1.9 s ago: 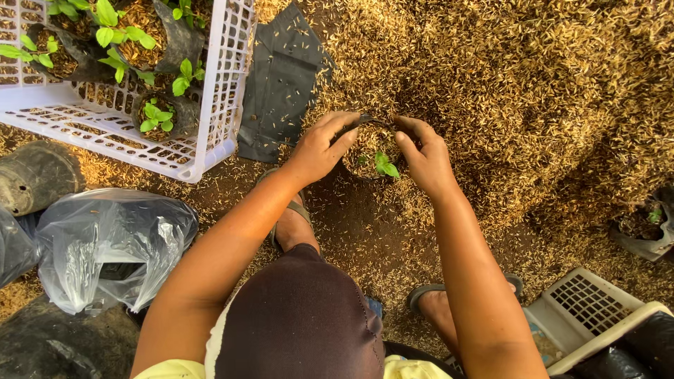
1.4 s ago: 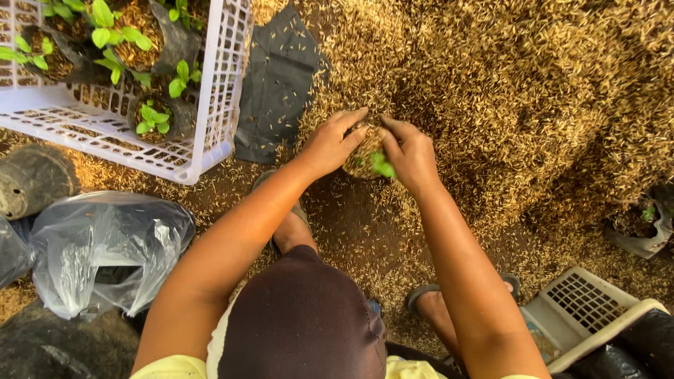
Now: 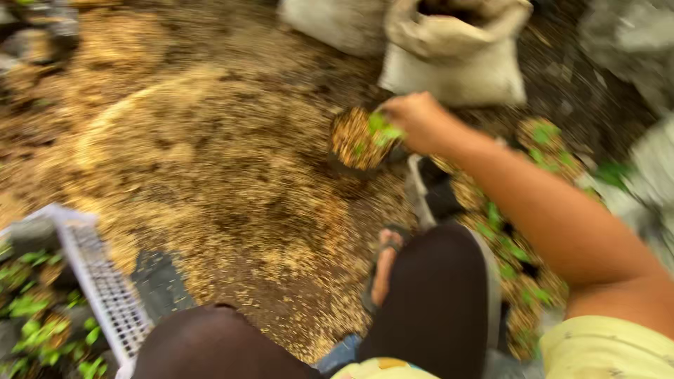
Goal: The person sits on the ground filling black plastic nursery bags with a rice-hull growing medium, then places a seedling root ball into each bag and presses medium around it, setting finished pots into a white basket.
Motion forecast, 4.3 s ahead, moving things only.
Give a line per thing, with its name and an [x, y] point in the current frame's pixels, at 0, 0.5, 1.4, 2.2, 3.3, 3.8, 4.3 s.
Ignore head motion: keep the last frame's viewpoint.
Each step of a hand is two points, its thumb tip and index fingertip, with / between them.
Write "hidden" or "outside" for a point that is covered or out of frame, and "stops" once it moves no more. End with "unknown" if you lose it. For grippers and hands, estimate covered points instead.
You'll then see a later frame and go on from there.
hull-filled black bag with seedling: [360, 142] [620, 195] [531, 226] [558, 219] hidden hidden hidden
black plastic nursery bag: [161, 282] [161, 282] [161, 282] [161, 282] [161, 282] [158, 254] [162, 256]
left hand: [210, 294]/[201, 283] [256, 292]/[242, 279] [253, 227]/[228, 214] [222, 238]/[191, 228] [164, 281]/[139, 284] [150, 258]/[145, 262] [150, 248]/[150, 250]
right hand: [390, 129]/[375, 120] outside [566, 222]/[565, 220] [582, 159]/[587, 159] [311, 165]/[303, 149] [215, 291]/[201, 293] [171, 243]/[157, 224]

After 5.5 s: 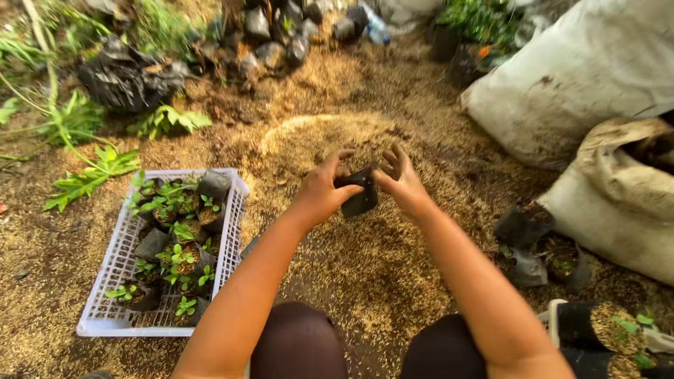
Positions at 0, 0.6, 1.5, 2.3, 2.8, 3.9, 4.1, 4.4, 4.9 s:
black plastic nursery bag: [358, 193] [373, 182] [358, 192] [361, 190] [366, 193] [372, 187] [368, 186] [367, 190] [365, 198]
left hand: [360, 188]/[353, 157] [356, 179]/[348, 177] [354, 205]/[345, 178] [356, 201]/[344, 179] [361, 203]/[353, 180] [351, 210]/[340, 186] [360, 198]/[340, 192] [336, 200]/[336, 190] [333, 208]/[333, 195]
right hand: [375, 172]/[396, 142] [398, 175]/[412, 177] [366, 196]/[370, 188] [371, 197]/[373, 191] [377, 200]/[375, 194] [396, 197]/[399, 181] [377, 200]/[391, 184] [387, 201]/[393, 189] [389, 206]/[390, 191]

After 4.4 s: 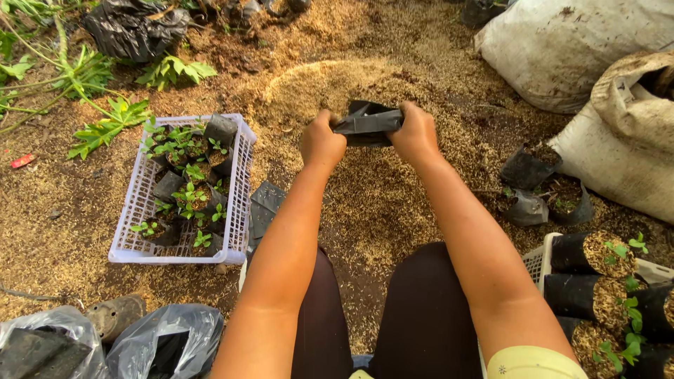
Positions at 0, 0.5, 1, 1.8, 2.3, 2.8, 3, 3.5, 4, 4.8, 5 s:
black plastic nursery bag: [369, 124] [367, 133] [361, 136] [380, 122] [368, 118] [381, 109] [377, 122] [364, 128] [373, 112] [371, 112] [367, 114]
left hand: [336, 130]/[336, 120] [334, 140]/[334, 127] [329, 127]/[335, 117] [356, 128]/[355, 109] [356, 118]/[364, 103] [344, 98]/[341, 83] [353, 121]/[349, 110] [337, 112]/[336, 109] [335, 127]/[333, 122] [328, 120]/[330, 105] [328, 119]/[325, 112]
right hand: [387, 132]/[394, 120] [390, 137]/[391, 121] [385, 142]/[383, 131] [396, 127]/[404, 115] [363, 141]/[359, 141] [365, 120]/[363, 113] [364, 122]/[349, 114] [364, 127]/[360, 118] [387, 111]/[378, 119] [385, 114]/[376, 122] [379, 121]/[370, 127]

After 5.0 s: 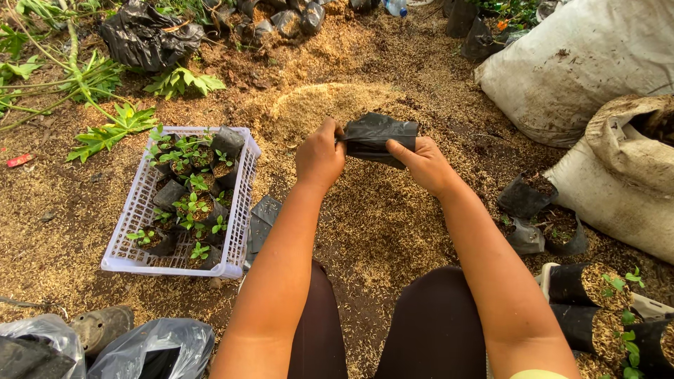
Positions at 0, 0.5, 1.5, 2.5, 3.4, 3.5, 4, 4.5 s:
black plastic nursery bag: [379, 139] [376, 140] [391, 152] [379, 159] [361, 188] [341, 193] [275, 197] [318, 224]
left hand: [340, 141]/[338, 134] [341, 131]/[338, 128] [355, 140]/[354, 140] [348, 146]/[347, 138] [341, 157]/[344, 152] [335, 168]/[334, 167] [257, 201]/[260, 196] [305, 226]/[309, 215]
right hand: [391, 146]/[382, 152] [403, 141]/[385, 134] [374, 148]/[368, 143] [400, 133]/[382, 143] [357, 200]/[357, 188] [340, 208]/[338, 201] [312, 239]/[304, 228] [392, 163]/[387, 161]

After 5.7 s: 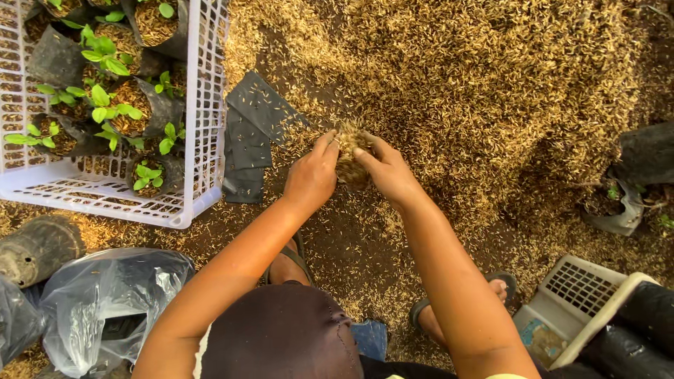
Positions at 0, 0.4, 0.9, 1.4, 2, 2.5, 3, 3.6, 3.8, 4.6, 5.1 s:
black plastic nursery bag: [351, 160] [350, 158] [350, 150] [354, 153] [342, 154] [346, 157] [345, 157] [341, 154] stops
small dusty black seedling bag: [56, 58] [56, 58] [56, 58] [56, 58] [56, 58] [56, 58] [56, 58] [56, 58] [56, 58] outside [59, 41]
left hand: [329, 163]/[336, 137] [329, 162]/[331, 145] [322, 147]/[337, 130] [325, 150]/[334, 131] [316, 153]/[324, 131] [318, 159]/[323, 138] [320, 156]/[320, 144] [319, 149]/[330, 129] [322, 143]/[333, 119] [37, 22]/outside [39, 48]/[27, 36]
right hand: [355, 149]/[361, 133] [451, 163]/[496, 131] [510, 134]/[539, 114] [409, 146]/[404, 130] [340, 167]/[342, 157] [422, 138]/[448, 112] [486, 149]/[506, 135] [343, 162]/[338, 149] [344, 158]/[350, 152] unknown

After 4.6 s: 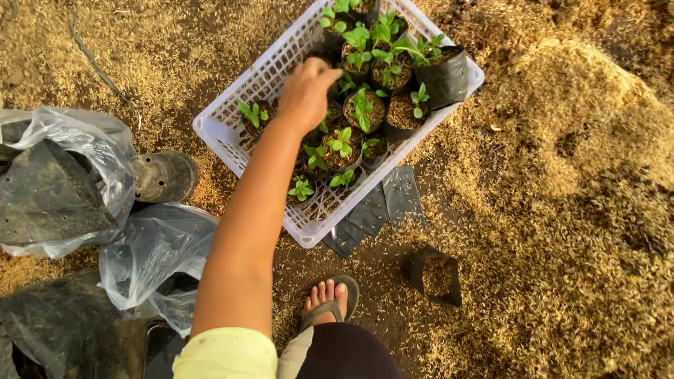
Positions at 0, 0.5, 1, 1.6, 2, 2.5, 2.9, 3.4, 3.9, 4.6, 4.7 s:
small dusty black seedling bag: [319, 63] [308, 89] [269, 162] [280, 166] [268, 168] stops
small black bag with seedling: [287, 120] [287, 120] [287, 120] [287, 120] [295, 113] [293, 109] [363, 134] outside outside outside outside
left hand: [320, 83]/[339, 69] [300, 90]/[301, 81] [260, 165]/[252, 161] [276, 176]/[273, 171] [281, 121]/[282, 114] [284, 115]/[280, 110] [353, 140]/[351, 124] outside outside outside outside

